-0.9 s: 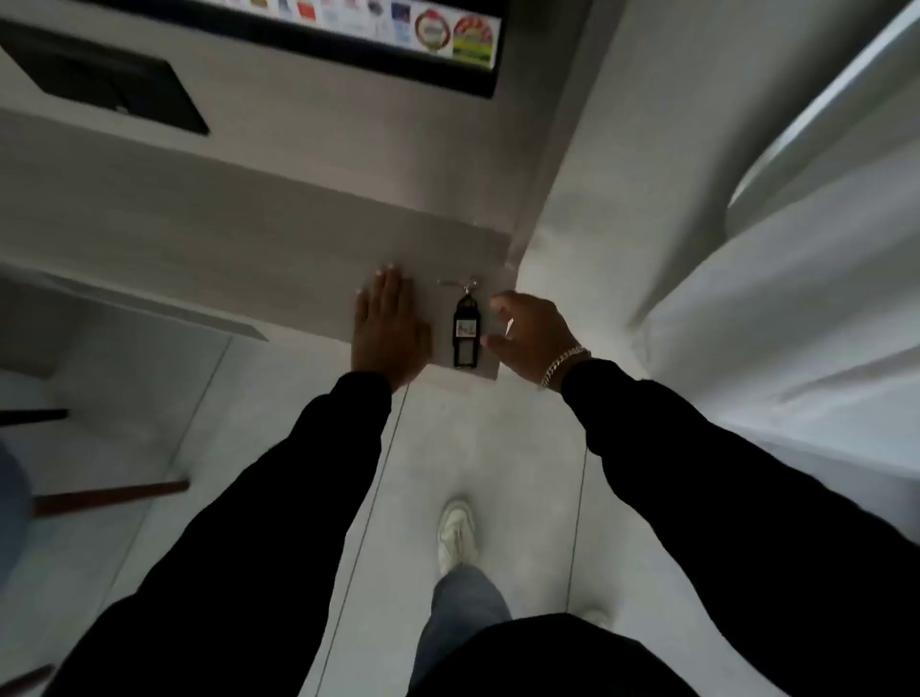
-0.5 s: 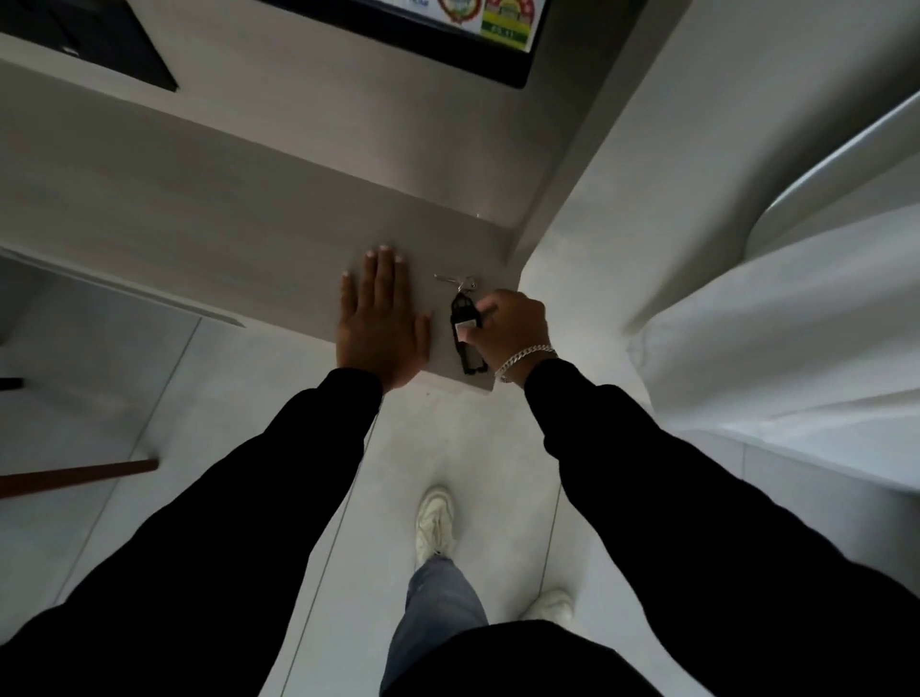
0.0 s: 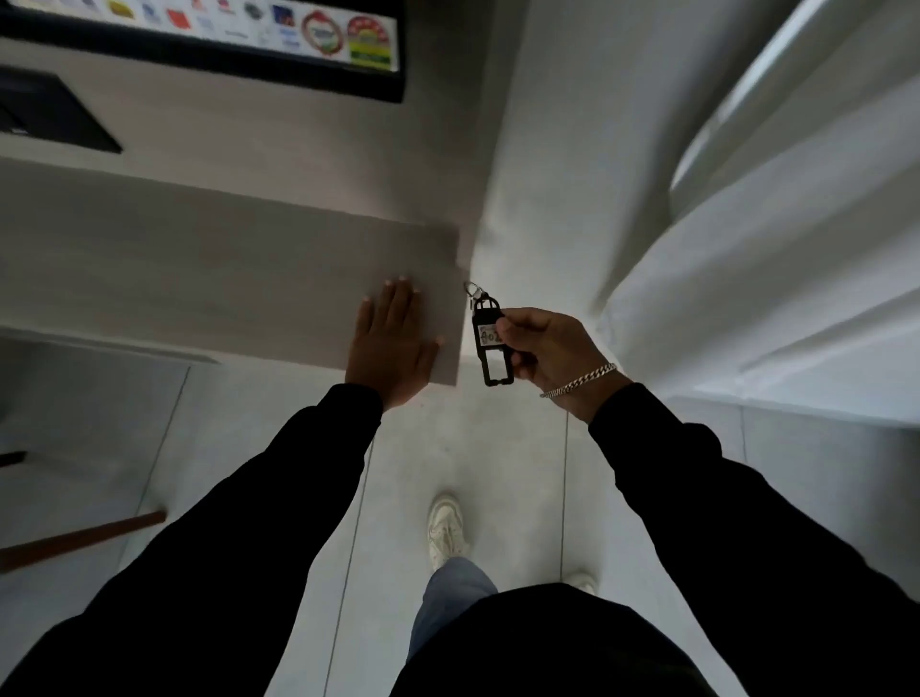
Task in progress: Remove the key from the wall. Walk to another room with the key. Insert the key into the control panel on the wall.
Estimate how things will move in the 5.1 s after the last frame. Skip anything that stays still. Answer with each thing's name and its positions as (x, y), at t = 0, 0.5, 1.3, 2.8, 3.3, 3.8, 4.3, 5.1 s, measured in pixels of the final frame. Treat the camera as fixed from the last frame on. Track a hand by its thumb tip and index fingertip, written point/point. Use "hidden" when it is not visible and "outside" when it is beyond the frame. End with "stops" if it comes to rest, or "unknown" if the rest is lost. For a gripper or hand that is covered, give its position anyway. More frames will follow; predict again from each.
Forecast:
key with black numbered tag: (489, 335) (843, 446) outside outside outside outside outside outside
left hand: (434, 339)/(410, 296) (723, 362)/(719, 298) outside outside outside outside outside outside
right hand: (497, 329)/(490, 326) (847, 431)/(851, 431) outside outside outside outside outside outside

